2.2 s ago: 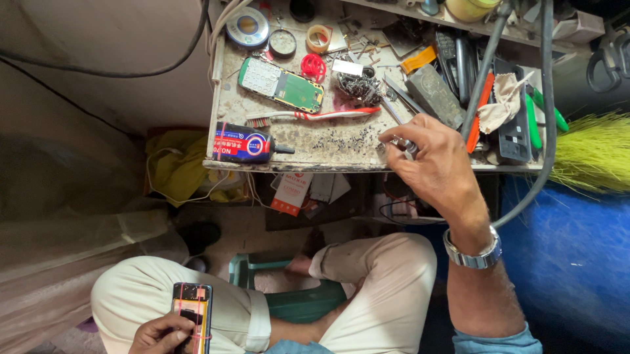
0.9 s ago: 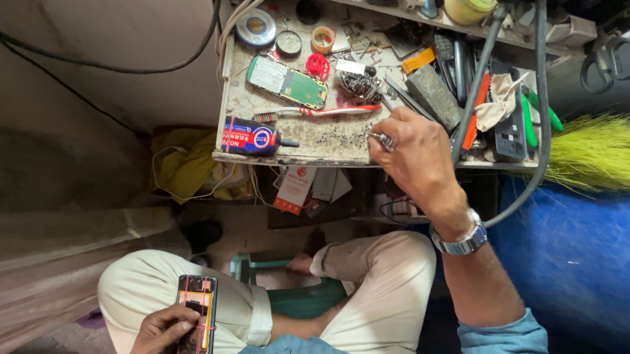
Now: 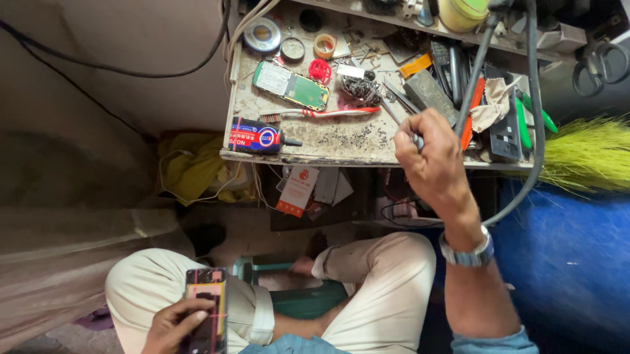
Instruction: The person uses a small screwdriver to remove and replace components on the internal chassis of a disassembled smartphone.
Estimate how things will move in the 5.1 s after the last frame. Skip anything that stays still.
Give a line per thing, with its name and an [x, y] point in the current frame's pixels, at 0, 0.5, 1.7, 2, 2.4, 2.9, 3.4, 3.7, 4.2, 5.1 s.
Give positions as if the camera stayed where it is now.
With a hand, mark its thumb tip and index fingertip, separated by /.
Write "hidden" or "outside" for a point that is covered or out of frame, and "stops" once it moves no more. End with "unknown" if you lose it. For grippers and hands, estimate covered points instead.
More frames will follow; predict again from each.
opened smartphone with pink rubber bands: [206, 313] [292, 301] [287, 294] [278, 294] [277, 296] [275, 296] [276, 298] [277, 297] [275, 290] [274, 280]
small precision screwdriver: [415, 139] [314, 302] [321, 293] [313, 304] [314, 307] [320, 305] [289, 297] stops
left hand: [202, 315]/[210, 305] [288, 291]/[299, 294] [289, 297]/[294, 294] [279, 295]/[284, 291] [279, 298]/[284, 294] [282, 301]/[286, 290] [281, 303]/[285, 287] [279, 307]/[287, 290] [277, 311]/[285, 289] [265, 320]/[281, 287]
right hand: [401, 132]/[408, 136] [299, 295]/[303, 289] [317, 307]/[309, 274] [313, 316]/[314, 295] [314, 315]/[313, 297] [316, 311]/[315, 293] [291, 305]/[292, 289] stops

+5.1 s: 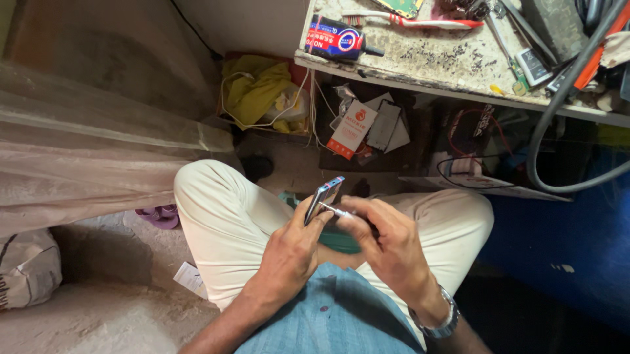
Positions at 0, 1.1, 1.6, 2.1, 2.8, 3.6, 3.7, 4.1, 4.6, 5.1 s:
opened smartphone with pink rubber bands: [323, 203] [320, 199] [318, 198] [319, 200] [318, 200] [318, 208] [318, 227] [324, 235] [297, 238] [293, 231]
small precision screwdriver: [344, 214] [348, 218] [343, 216] [339, 216] [336, 216] [337, 208] [357, 199] [408, 202] [522, 140] [508, 80]
left hand: [309, 240]/[330, 210] [304, 233]/[324, 203] [306, 235]/[324, 203] [305, 236]/[322, 207] [305, 236]/[320, 208] [311, 234]/[327, 214] [319, 234]/[329, 220] [325, 237]/[335, 228] [298, 235]/[306, 228] [291, 231]/[302, 223]
right hand: [343, 221]/[343, 204] [336, 229]/[343, 199] [337, 221]/[338, 210] [341, 213]/[336, 211] [340, 212]/[334, 213] [345, 213]/[336, 207] [365, 205]/[353, 198] [417, 197]/[400, 188] [501, 137]/[496, 136] [486, 75]/[486, 61]

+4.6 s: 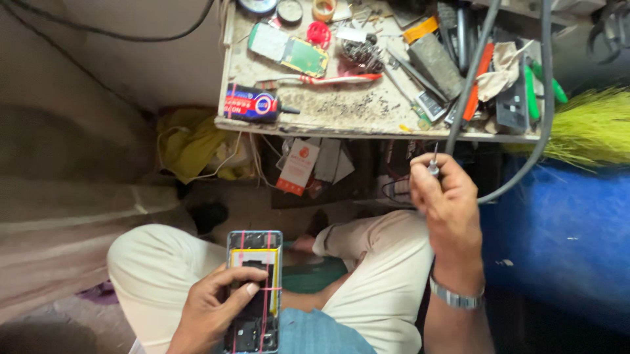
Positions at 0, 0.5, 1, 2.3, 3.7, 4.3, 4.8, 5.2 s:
opened smartphone with pink rubber bands: [253, 292] [249, 284] [250, 282] [247, 287] [245, 290] [263, 277] [285, 271] [284, 273]
small precision screwdriver: [433, 168] [410, 119] [393, 114] [414, 106] [376, 106] [399, 133] [315, 279] [323, 252]
left hand: [253, 289]/[261, 279] [247, 285]/[257, 274] [250, 282]/[259, 272] [246, 287]/[256, 276] [244, 292]/[253, 280] [264, 272]/[271, 262] [282, 263]/[293, 262] [273, 258]/[285, 261]
right hand: [416, 168]/[412, 166] [392, 117]/[389, 104] [377, 117]/[380, 109] [393, 110]/[399, 100] [361, 108]/[365, 100] [378, 130]/[384, 125] [289, 271]/[289, 262] [315, 268]/[314, 236]

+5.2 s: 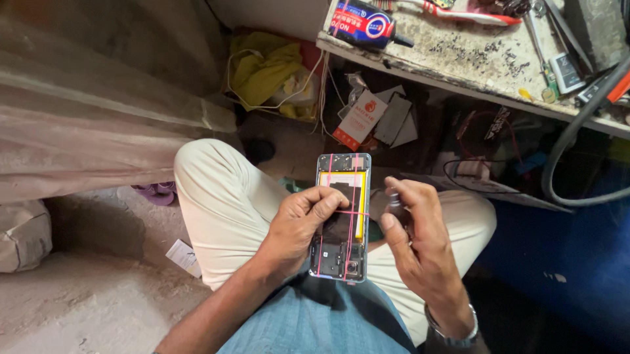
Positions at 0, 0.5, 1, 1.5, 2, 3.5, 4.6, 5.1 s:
opened smartphone with pink rubber bands: [341, 216] [339, 213] [332, 208] [331, 203] [330, 201] [325, 202] [319, 186] [319, 187]
small precision screwdriver: [395, 205] [373, 218] [370, 217] [377, 218] [375, 218] [392, 185] [383, 189] [373, 184]
left hand: [334, 199]/[344, 205] [337, 205]/[345, 209] [333, 205]/[339, 207] [329, 201]/[336, 203] [331, 201]/[337, 201] [329, 211]/[340, 200] [310, 222]/[333, 195] [310, 221]/[333, 195]
right hand: [380, 218]/[390, 186] [355, 219]/[361, 204] [359, 223]/[374, 205] [372, 227]/[378, 207] [370, 226]/[377, 206] [385, 193]/[397, 173] [373, 189]/[380, 178] [374, 190]/[377, 175]

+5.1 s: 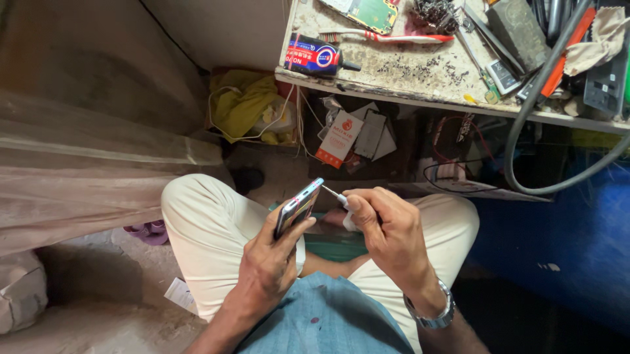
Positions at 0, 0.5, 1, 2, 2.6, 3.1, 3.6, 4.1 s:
opened smartphone with pink rubber bands: [298, 209] [298, 209] [301, 210] [294, 216] [286, 226] [326, 216] [323, 223] [318, 222]
small precision screwdriver: [345, 201] [352, 207] [346, 200] [359, 205] [473, 118] [377, 205] [353, 220] [359, 225]
left hand: [293, 242]/[311, 215] [290, 244]/[310, 217] [290, 242]/[311, 217] [289, 241]/[307, 220] [290, 233]/[298, 221] [329, 216]/[334, 206] [323, 218]/[331, 214] [319, 218]/[326, 215]
right hand: [346, 207]/[347, 192] [347, 206]/[349, 193] [347, 210]/[355, 182] [353, 207]/[361, 191] [457, 106]/[473, 101] [391, 206]/[385, 196] [363, 222]/[358, 213] [355, 232]/[355, 216]

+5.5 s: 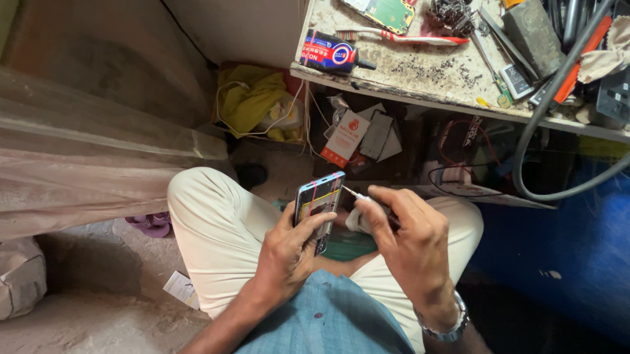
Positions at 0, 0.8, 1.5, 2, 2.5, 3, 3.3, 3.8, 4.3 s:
opened smartphone with pink rubber bands: [318, 211] [310, 205] [308, 205] [307, 206] [308, 206] [308, 206] [308, 205] [278, 233] [271, 231]
small precision screwdriver: [368, 203] [351, 197] [351, 198] [359, 208] [351, 202] [356, 204] [349, 202] [477, 28] [480, 18]
magnet covered in screws and metal bits: [450, 16] [450, 16] [450, 16] [450, 16] [450, 16] [450, 16] [450, 16] [450, 16] [468, 11]
left hand: [315, 235]/[332, 212] [305, 237]/[325, 211] [304, 238]/[322, 215] [302, 239]/[321, 216] [303, 239]/[321, 215] [300, 239]/[320, 215] [299, 240]/[320, 216] [282, 236]/[290, 226] [276, 234]/[284, 224]
right hand: [358, 209]/[375, 186] [351, 201]/[356, 194] [349, 210]/[359, 187] [349, 208]/[356, 192] [352, 207]/[360, 184] [352, 207]/[357, 183] [351, 208]/[352, 194] [441, 41]/[472, 5] [447, 30]/[469, 11]

